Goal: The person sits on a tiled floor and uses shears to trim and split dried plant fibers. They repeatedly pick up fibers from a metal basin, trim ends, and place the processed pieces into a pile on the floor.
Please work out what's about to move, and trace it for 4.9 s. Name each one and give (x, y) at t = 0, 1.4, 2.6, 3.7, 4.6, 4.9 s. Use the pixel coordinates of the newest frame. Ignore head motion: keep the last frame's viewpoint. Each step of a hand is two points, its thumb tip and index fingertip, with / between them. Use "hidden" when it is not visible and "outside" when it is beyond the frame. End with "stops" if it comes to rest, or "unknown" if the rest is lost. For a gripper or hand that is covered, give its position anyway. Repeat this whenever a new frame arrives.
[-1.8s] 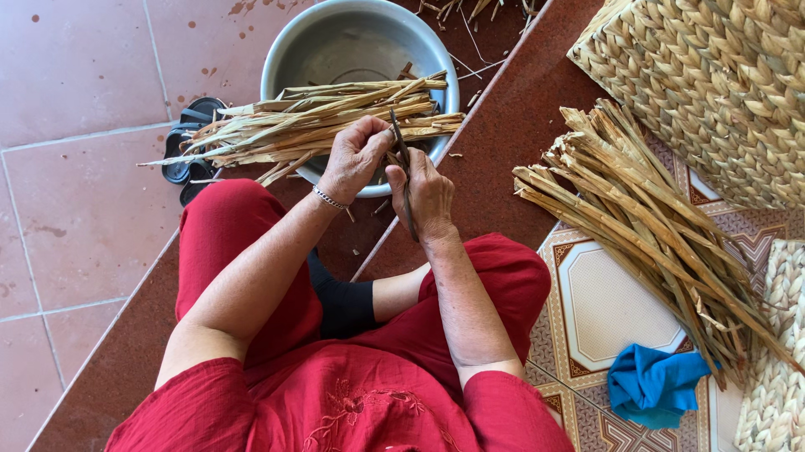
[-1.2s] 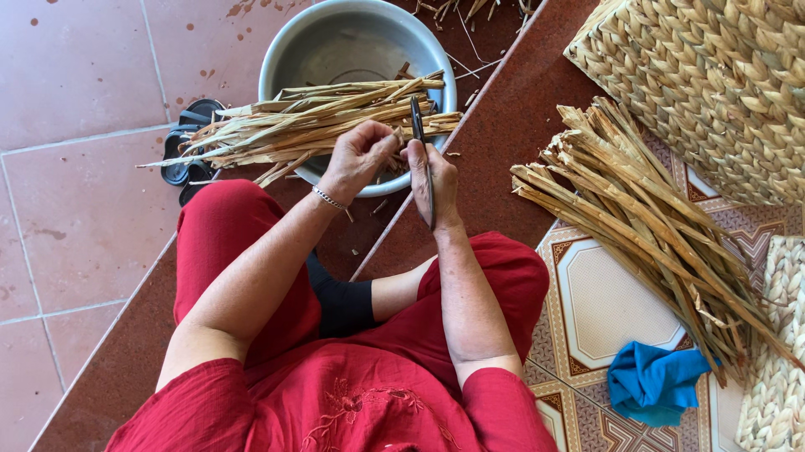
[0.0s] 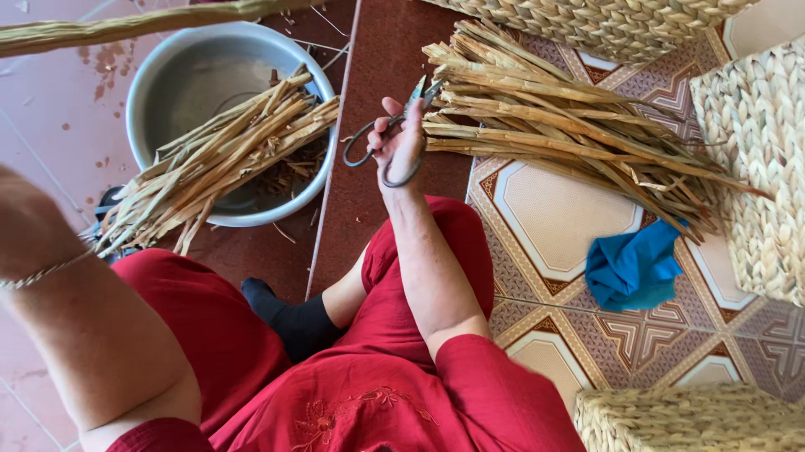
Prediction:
dark metal shears: (400, 122) (369, 126) (378, 119) (372, 110) (365, 118) (363, 122)
thick dried fiber stalk: (138, 24) (118, 84) (525, 42) stops
tapered golden fiber stalk: hidden hidden hidden (257, 165) (251, 199) (254, 203)
left hand: outside/(4, 112) outside (214, 98)/(216, 89) (277, 155)/(279, 155) (317, 150)/(312, 138) (322, 149)/(315, 137)
right hand: (425, 105)/(388, 102) (398, 104)/(346, 125) (396, 84)/(357, 108) (345, 110)/(351, 98) (330, 136)/(333, 111) (329, 138)/(335, 118)

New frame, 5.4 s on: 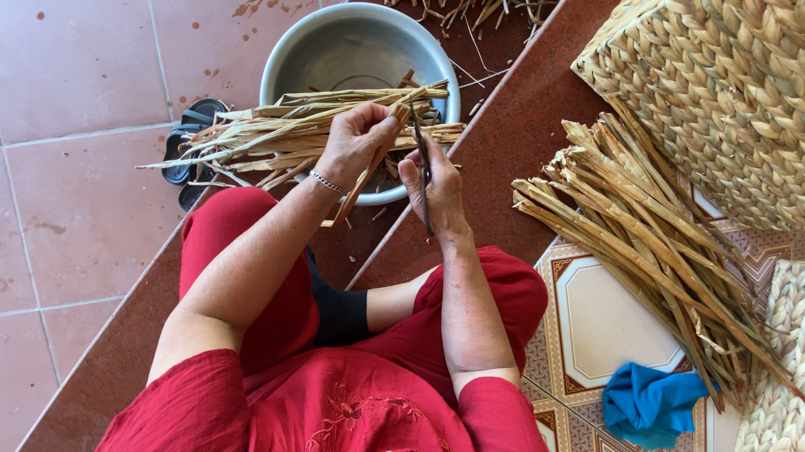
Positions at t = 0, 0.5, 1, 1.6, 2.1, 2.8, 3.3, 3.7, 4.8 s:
dark metal shears: (423, 161) (413, 159) (413, 162) (451, 156) (519, 161) (535, 175) (525, 176) (479, 169) (429, 161)
tapered golden fiber stalk: (358, 186) (356, 194) (353, 200) (336, 186) (374, 98) (387, 191) (380, 200) (382, 206) (387, 210)
left hand: (395, 119)/(397, 123) (396, 124)/(398, 129) (399, 132)/(400, 137) (407, 151)/(410, 122) (283, 48)/(301, 45) (265, 42)/(285, 45) (344, 102)/(306, 80) (351, 117)/(344, 110) (381, 138)/(379, 137)
right hand: (401, 163)/(416, 129) (396, 163)/(410, 148) (402, 159)/(407, 155) (436, 143)/(432, 150) (523, 142)/(514, 148) (523, 162)/(519, 171) (511, 169)/(513, 181) (468, 153)/(468, 146) (416, 153)/(425, 169)

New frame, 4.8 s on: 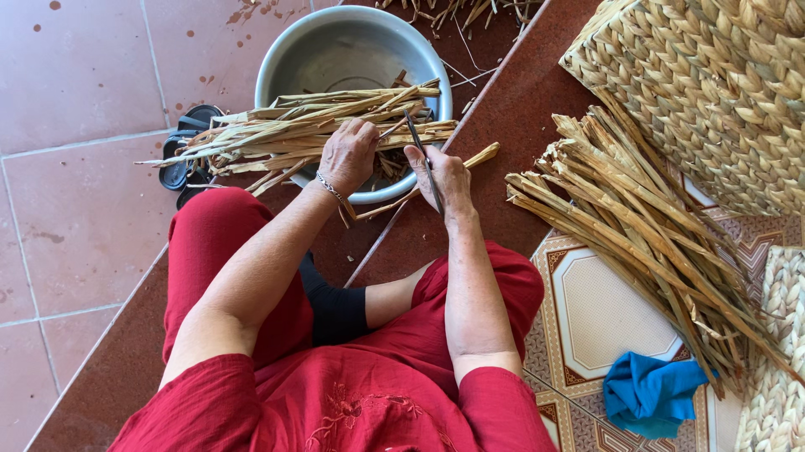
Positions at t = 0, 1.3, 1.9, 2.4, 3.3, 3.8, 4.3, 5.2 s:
dark metal shears: (424, 159) (455, 142) (440, 139) (450, 189) (484, 149) (475, 148) (481, 140) (474, 149)
tapered golden fiber stalk: (384, 208) (534, 66) (625, 244) (646, 259) hidden hidden hidden hidden
bundle of dried fiber stalks: (308, 128) (308, 128) (308, 128) (308, 128) (316, 128) (309, 134) (251, 77) (313, 128)
left hand: (376, 139)/(373, 138) (409, 47)/(439, 41) (580, 211)/(578, 216) (523, 144)/(534, 139) (354, 140)/(349, 110) (304, 147)/(307, 100) (269, 101)/(295, 51) (320, 79)/(303, 48)
right hand: (410, 151)/(420, 168) (470, 113)/(439, 128) (463, 118)/(437, 138) (465, 122)/(450, 144) (482, 130)/(470, 146) (470, 133)/(463, 146) (476, 125)/(469, 136) (466, 134)/(461, 144)

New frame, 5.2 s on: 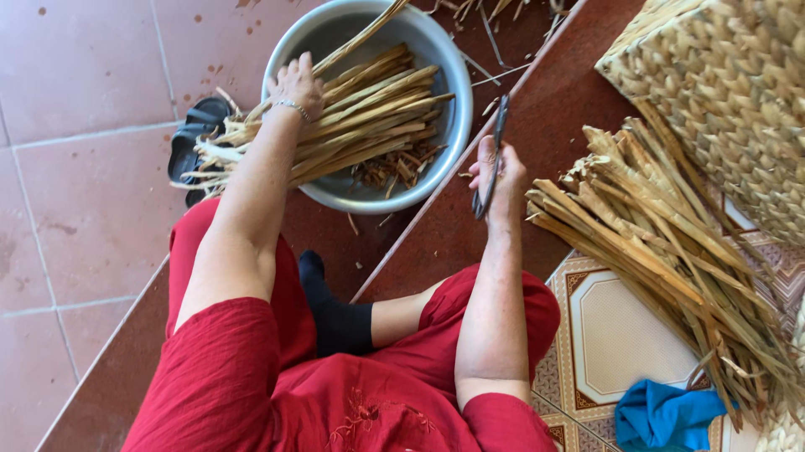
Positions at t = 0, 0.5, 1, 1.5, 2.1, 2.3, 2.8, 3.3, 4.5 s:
dark metal shears: (493, 153) (519, 144) (464, 143) (452, 150) (423, 162) (424, 161) (452, 151) (529, 157) (437, 163)
slender tan fiber stalk: (314, 69) (375, 134) (332, 190) (334, 178) (332, 178) (333, 176) (337, 190) (365, 100) (332, 219)
left hand: (332, 72)/(315, 38) (365, 139)/(362, 131) (422, 161)/(421, 151) (409, 124)/(409, 121) (410, 122)/(409, 128) (407, 120)/(408, 128) (419, 159)/(422, 121) (396, 111)/(375, 75) (388, 126)/(391, 136)
right hand: (486, 139)/(479, 146) (504, 133)/(508, 128) (438, 149)/(449, 128) (444, 145)/(435, 135) (410, 165)/(417, 147) (413, 162)/(417, 158) (431, 149)/(434, 140) (516, 138)/(523, 134) (424, 161)/(420, 156)

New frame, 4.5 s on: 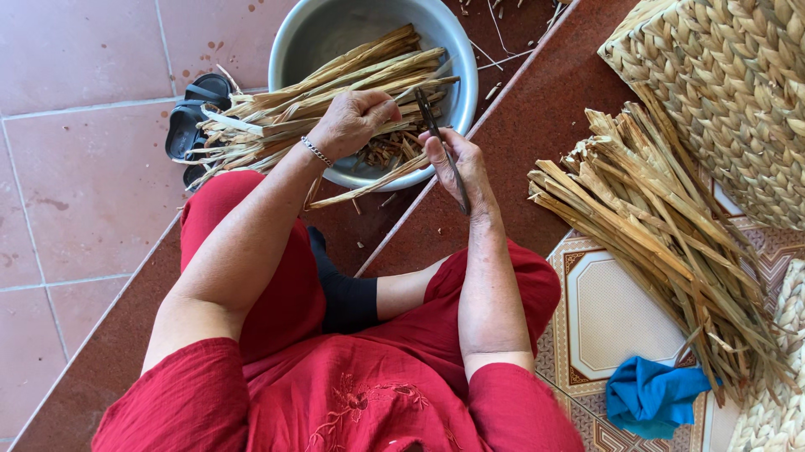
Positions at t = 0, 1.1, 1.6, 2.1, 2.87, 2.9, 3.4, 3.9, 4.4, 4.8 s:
dark metal shears: (440, 144) (460, 136) (489, 131) (438, 124) (424, 115) (430, 122) (461, 130) (472, 131) (508, 122) (480, 125)
slender tan fiber stalk: (333, 200) (362, 165) (365, 60) (376, 15) (654, 248) (654, 248) (654, 248) (654, 248) hidden hidden
bent pale-tipped fiber stalk: hidden hidden hidden hidden hidden hidden (320, 112) (328, 102) (373, 156) (359, 177)
left hand: (393, 107)/(395, 117) (397, 125)/(393, 72) (389, 133)/(392, 112) (429, 66)/(434, 33) (565, 165)/(590, 154) (546, 146)/(572, 137) (359, 95)/(357, 82) (358, 89)/(358, 82) (383, 157)/(384, 149) (436, 134)/(432, 127)
right hand: (429, 141)/(423, 138) (435, 136)/(438, 134) (469, 119)/(469, 117) (429, 99)/(419, 109) (406, 111)/(408, 116) (411, 109)/(414, 114) (450, 117)/(449, 116) (466, 116)/(460, 117) (481, 117)/(500, 102) (451, 129)/(467, 106)

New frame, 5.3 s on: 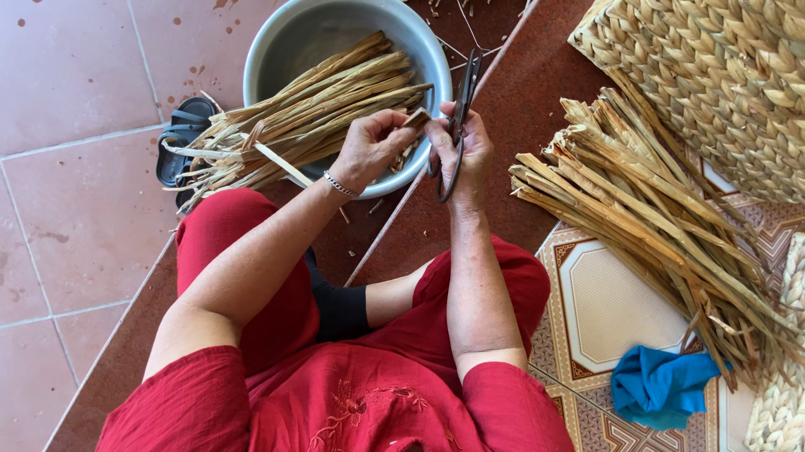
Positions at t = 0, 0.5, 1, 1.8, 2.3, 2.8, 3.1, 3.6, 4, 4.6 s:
dark metal shears: (458, 123) (406, 144) (405, 146) (448, 135) (557, 150) (539, 138) (484, 133) (468, 139) (463, 139) (476, 130)
bent pale-tipped fiber stalk: (342, 188) (342, 193) (338, 192) (349, 175) (410, 118) (414, 184) (404, 207) (373, 203) (374, 216) (381, 215)
left hand: (412, 129)/(414, 125) (387, 104)/(388, 103) (388, 108)/(388, 111) (418, 138)/(412, 123) (300, 62)/(314, 78) (315, 50)/(333, 39) (359, 90)/(369, 89) (370, 131)/(374, 132) (367, 135)/(369, 130) (339, 104)/(334, 87)
right hand: (433, 128)/(442, 110) (386, 147)/(405, 119) (392, 143)/(405, 129) (421, 132)/(424, 125) (552, 130)/(545, 138) (517, 132)/(527, 125) (466, 135)/(471, 133) (484, 128)/(452, 137) (465, 126)/(446, 141) (463, 121)/(459, 129)

